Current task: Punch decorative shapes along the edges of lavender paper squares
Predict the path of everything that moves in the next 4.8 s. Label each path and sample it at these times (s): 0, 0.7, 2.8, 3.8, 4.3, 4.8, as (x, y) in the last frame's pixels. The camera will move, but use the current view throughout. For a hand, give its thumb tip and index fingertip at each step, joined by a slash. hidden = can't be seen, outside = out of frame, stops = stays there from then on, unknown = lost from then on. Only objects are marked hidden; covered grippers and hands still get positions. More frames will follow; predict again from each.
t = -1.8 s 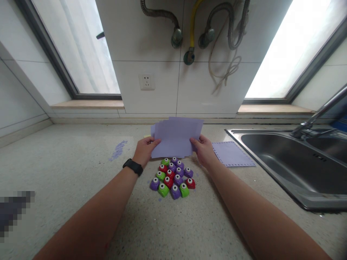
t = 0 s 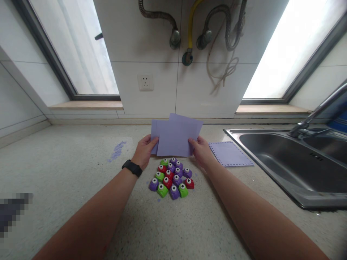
stack of lavender paper: (176, 136) (175, 140) (181, 145) (178, 143) stops
stack of yellow and colored paper: hidden (147, 139) hidden (158, 142) stops
left hand: (159, 138)/(159, 136) (166, 147)/(160, 135) unknown
right hand: (189, 138)/(188, 135) (185, 142)/(186, 135) (189, 147)/(190, 139) (190, 142)/(190, 138) stops

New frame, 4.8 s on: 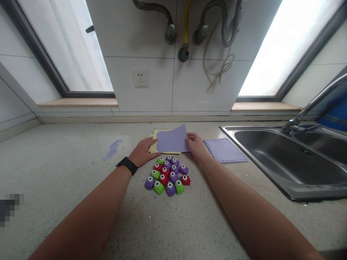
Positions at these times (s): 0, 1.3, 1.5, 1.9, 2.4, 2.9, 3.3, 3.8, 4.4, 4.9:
stack of lavender paper: (172, 141) (167, 141) (167, 140) (167, 141) stops
lavender paper sheet: hidden hidden hidden (169, 138) (170, 138) (179, 130) (162, 155) (106, 161) (117, 165) (120, 167)
bunch of colorful craft punches: (166, 175) (166, 175) (166, 175) (166, 175) (166, 175) (166, 175) (166, 175) (161, 172) (163, 160) (169, 160)
left hand: (160, 154)/(157, 140) (159, 151)/(157, 141) (159, 150)/(156, 142) (160, 150)/(156, 142) (160, 150)/(156, 143) (159, 143)/(157, 137) (157, 162)/(158, 162) (103, 175)/(103, 172) (110, 175)/(114, 172) (113, 176)/(117, 171)
right hand: (186, 139)/(185, 135) (181, 143)/(181, 135) (181, 144)/(182, 138) (183, 142)/(184, 137) (182, 141)/(183, 138) (192, 132)/(192, 132) (184, 147)/(183, 145) (154, 202)/(154, 170) (147, 176)/(150, 161) (177, 145)/(174, 143)

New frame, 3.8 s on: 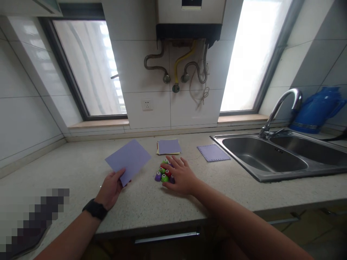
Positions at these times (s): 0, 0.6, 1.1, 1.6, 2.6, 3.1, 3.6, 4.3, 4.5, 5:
lavender paper sheet: (128, 161) (136, 164) (138, 165) (143, 160) (148, 166) (148, 169) (151, 168) (149, 162) (147, 162) (145, 162)
bunch of colorful craft punches: (165, 173) (167, 164) (171, 161) stops
red craft punch: (181, 164) (181, 164) (181, 164) (181, 164) (181, 164) (178, 160) (178, 161) (165, 151) stops
left hand: (127, 170)/(127, 169) (132, 170)/(133, 169) (134, 171)/(135, 169) (142, 166)/(140, 168) (150, 176)/(145, 184) (145, 173)/(147, 174) (149, 177)/(148, 182) (148, 175)/(145, 175) (148, 175)/(144, 176) (146, 177)/(142, 179)
right hand: (163, 186)/(161, 166) (156, 173)/(157, 163) (176, 149)/(174, 148) (184, 153)/(183, 154) (186, 157)/(184, 157) (181, 166)/(177, 161) (181, 167)/(177, 163) (173, 158)/(174, 155) (171, 159)/(173, 158) (169, 166)/(170, 163)

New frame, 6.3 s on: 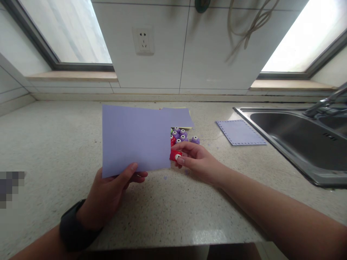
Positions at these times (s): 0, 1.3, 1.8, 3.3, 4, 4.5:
lavender paper sheet: (137, 140) (131, 148) (140, 146) (138, 141) (141, 140) (141, 139)
red craft punch: (176, 155) (171, 168) (170, 168) (174, 158) stops
left hand: (139, 163)/(137, 168) (142, 172)/(147, 183) (148, 175)/(150, 183) (158, 162)/(153, 182) stops
right hand: (175, 160)/(173, 151) (170, 178)/(172, 165) (170, 174)/(170, 165) (175, 159)/(172, 158) (173, 159)/(170, 159) (172, 160)/(170, 161)

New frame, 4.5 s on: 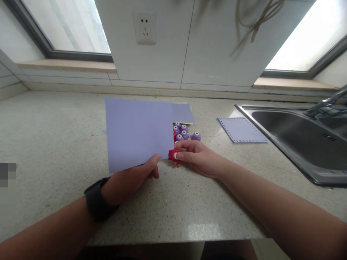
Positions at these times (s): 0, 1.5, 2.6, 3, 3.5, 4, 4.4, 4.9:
left hand: (159, 157)/(152, 179) (159, 157)/(150, 179) (158, 159)/(149, 179) (156, 164)/(149, 178) (156, 161)/(149, 178) (158, 159)/(151, 179) stops

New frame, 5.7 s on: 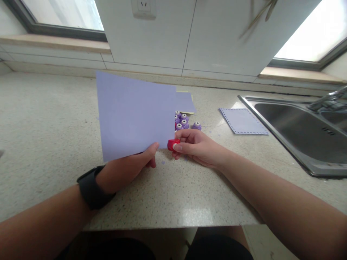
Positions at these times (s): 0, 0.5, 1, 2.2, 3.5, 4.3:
right hand: (171, 147)/(173, 145) (171, 147)/(173, 146) (172, 147)/(173, 145) (172, 150)/(174, 149) (171, 149)/(175, 150) (171, 155)/(174, 149)

